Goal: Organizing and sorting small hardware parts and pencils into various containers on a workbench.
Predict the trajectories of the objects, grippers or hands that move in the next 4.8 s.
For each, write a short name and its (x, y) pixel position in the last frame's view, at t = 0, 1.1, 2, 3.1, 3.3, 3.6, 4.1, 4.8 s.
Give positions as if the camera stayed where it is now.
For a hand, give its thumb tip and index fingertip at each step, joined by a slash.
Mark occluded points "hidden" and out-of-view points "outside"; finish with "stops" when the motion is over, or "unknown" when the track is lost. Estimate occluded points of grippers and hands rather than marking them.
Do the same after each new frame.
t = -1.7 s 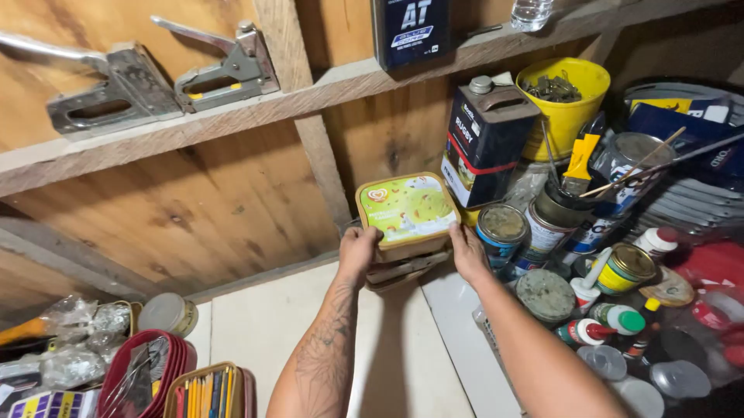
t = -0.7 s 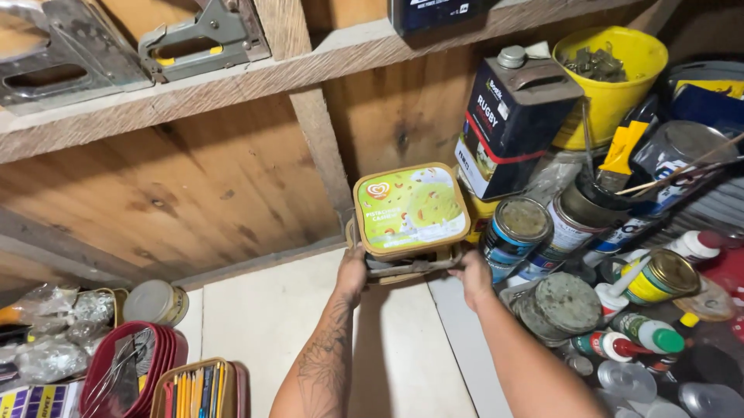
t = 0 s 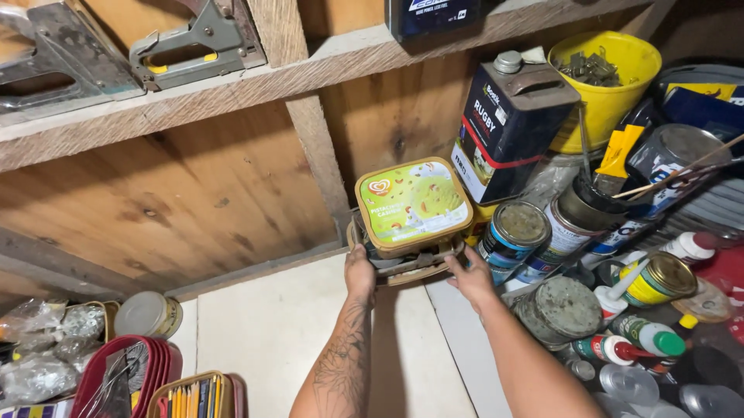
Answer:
tan tub of pencils: (192, 398) (192, 398) (275, 402) (382, 325) (385, 346) (395, 414) (398, 415) (394, 406)
dark red tub of nails: (238, 397) (238, 397) outside outside stops
left hand: (361, 245)/(361, 246) outside outside (317, 386)/(311, 386) (333, 399)/(324, 399) outside outside outside
right hand: (448, 255)/(463, 243) outside/(459, 411) outside (449, 360)/(467, 366) (447, 386)/(463, 392) outside outside outside

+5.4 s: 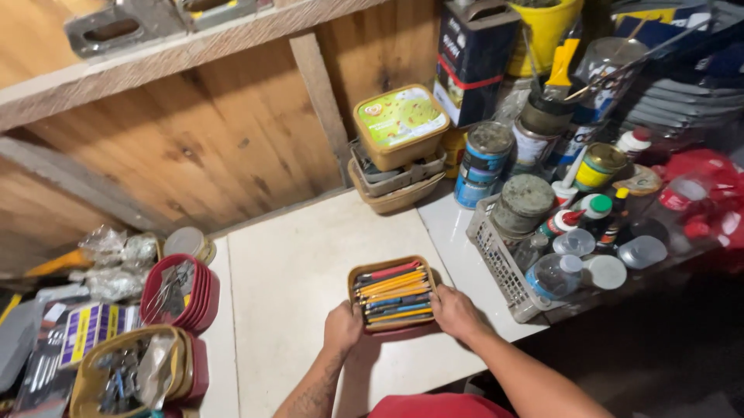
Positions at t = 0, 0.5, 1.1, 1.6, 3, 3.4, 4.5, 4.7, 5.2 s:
tan tub of pencils: (394, 295) (401, 292) (406, 283) (406, 284) (435, 329) (440, 334) (428, 325) (418, 316) (441, 183)
dark red tub of nails: (398, 331) (398, 331) (398, 331) (398, 331) (398, 331) (398, 331) (433, 366) (421, 353) (440, 224)
teal-topped tub stack with dark metal parts: outside outside outside outside (337, 266) (426, 232) stops
left hand: (356, 303)/(353, 314) (365, 296)/(361, 315) outside outside (362, 296)/(360, 289) (379, 254)/(379, 280) (401, 328)/(392, 306) (383, 321)/(379, 298) (406, 208)/(399, 182)
right hand: (431, 294)/(438, 297) (438, 294)/(450, 299) (464, 298)/(464, 318) (440, 290)/(443, 291) (479, 349)/(475, 349) (482, 356)/(479, 356) (470, 337)/(463, 333) (459, 328)/(452, 322) (487, 201)/(481, 202)

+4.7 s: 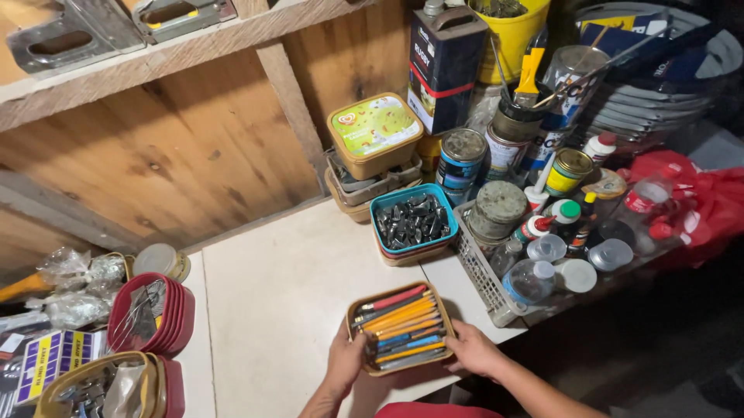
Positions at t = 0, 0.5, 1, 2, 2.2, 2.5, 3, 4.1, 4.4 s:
tan tub of pencils: (401, 327) (420, 195) (412, 198) stops
dark red tub of nails: (405, 366) (419, 236) (414, 236) (396, 238) stops
tan tub stack with metal latches and blue parts: (99, 390) (99, 390) (99, 390) (99, 390) (99, 390) (87, 415) (108, 414) (370, 320) (388, 314)
left hand: (366, 335)/(362, 310) (385, 220)/(378, 193) (383, 215)/(378, 212) (261, 395)/(268, 391) outside outside outside (378, 356)/(367, 349) (325, 343)/(325, 341)
right hand: (443, 337)/(436, 330) (464, 211)/(459, 212) (451, 206)/(454, 205) (446, 352)/(445, 338) (424, 350)/(422, 331) (414, 360)/(417, 342) (412, 366)/(422, 356) (426, 330)/(420, 323) (448, 320)/(449, 316)

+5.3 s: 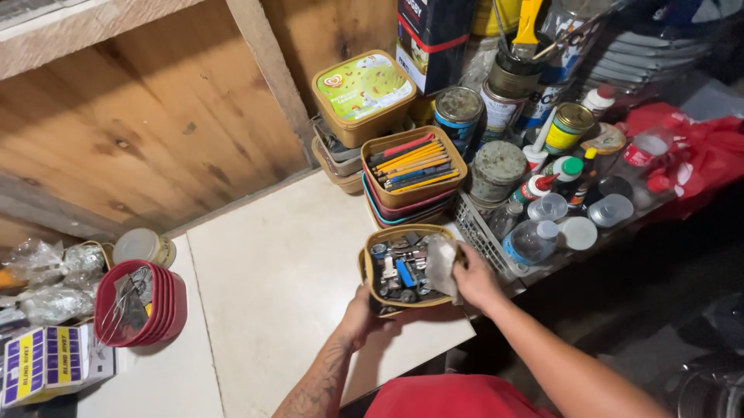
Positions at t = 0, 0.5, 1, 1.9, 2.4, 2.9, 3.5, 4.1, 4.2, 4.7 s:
tan tub stack with metal latches and blue parts: (408, 268) (429, 247) (433, 239) (432, 238) (450, 245) (443, 248) stops
small clear plastic bag of parts: (442, 265) (442, 265) (442, 265) (468, 230) (516, 237) (473, 276) (456, 297) (421, 322) (411, 329) (421, 335)
left hand: (369, 277)/(384, 289) (393, 270)/(400, 273) (399, 263)/(412, 273) (400, 297)/(396, 291) (453, 276)/(422, 217) (428, 238)/(429, 222) (399, 230)/(419, 216) (390, 245)/(425, 250) (381, 248)/(419, 262) (414, 296)/(422, 287)
right hand: (455, 262)/(454, 243) (450, 257)/(459, 230) (443, 246)/(464, 209) (469, 238)/(479, 215) (484, 188)/(465, 181) (482, 200)/(473, 190) (470, 224)/(498, 186) (433, 296)/(424, 283) (411, 323)/(410, 291) (437, 292)/(429, 273)

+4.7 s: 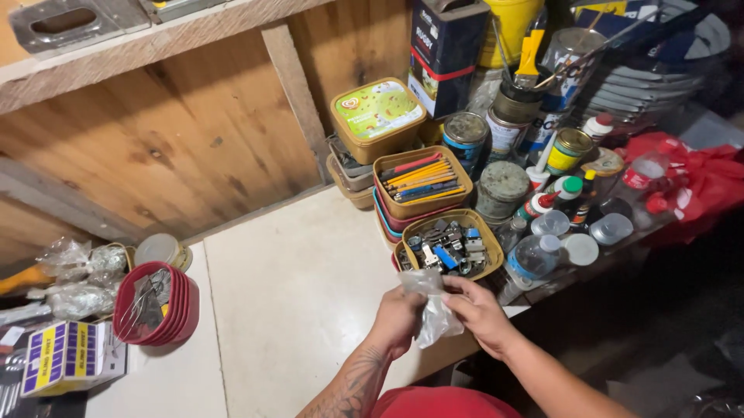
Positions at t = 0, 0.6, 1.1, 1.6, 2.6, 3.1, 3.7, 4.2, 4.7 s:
small clear plastic bag of parts: (431, 308) (421, 319) (398, 327) (428, 318) (501, 254) (500, 228) (446, 271) (404, 297) (410, 289)
left hand: (422, 302)/(430, 293) (413, 301)/(407, 304) (392, 339)/(390, 322) (422, 330)/(410, 311) (420, 325)/(419, 320) (401, 329)/(401, 326) (408, 302)/(406, 289) (389, 283)/(414, 280) (392, 297)/(386, 271)
right hand: (444, 299)/(437, 281) (421, 321)/(421, 302) (392, 329)/(390, 315) (425, 320)/(431, 302) (499, 249)/(498, 239) (501, 233)/(503, 221) (448, 265)/(453, 246) (407, 302)/(414, 277) (423, 274)/(425, 275)

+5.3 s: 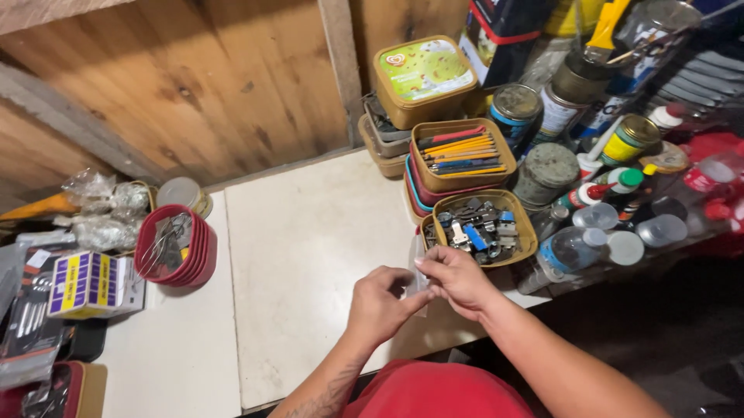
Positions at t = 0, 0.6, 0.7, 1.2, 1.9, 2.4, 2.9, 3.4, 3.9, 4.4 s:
small clear plastic bag of parts: (418, 269) (388, 277) (387, 279) (387, 293) (368, 291) (355, 290) (346, 308) (345, 309) (351, 312) (354, 315)
left hand: (432, 295)/(412, 276) (402, 285)/(392, 276) (398, 286)/(388, 277) (396, 296)/(380, 285) (354, 294)/(360, 298) (338, 302)/(333, 297) (339, 327)/(332, 316) (338, 324)/(330, 312) (343, 323)/(334, 311) (358, 332)/(338, 312)
right hand: (414, 261)/(421, 264) (393, 272)/(396, 272) (394, 275)/(396, 275) (387, 284)/(388, 283) (378, 282)/(380, 286) (381, 284)/(361, 264) (376, 311)/(352, 297) (371, 313)/(346, 295) (372, 310)/(347, 293) (376, 309)/(355, 290)

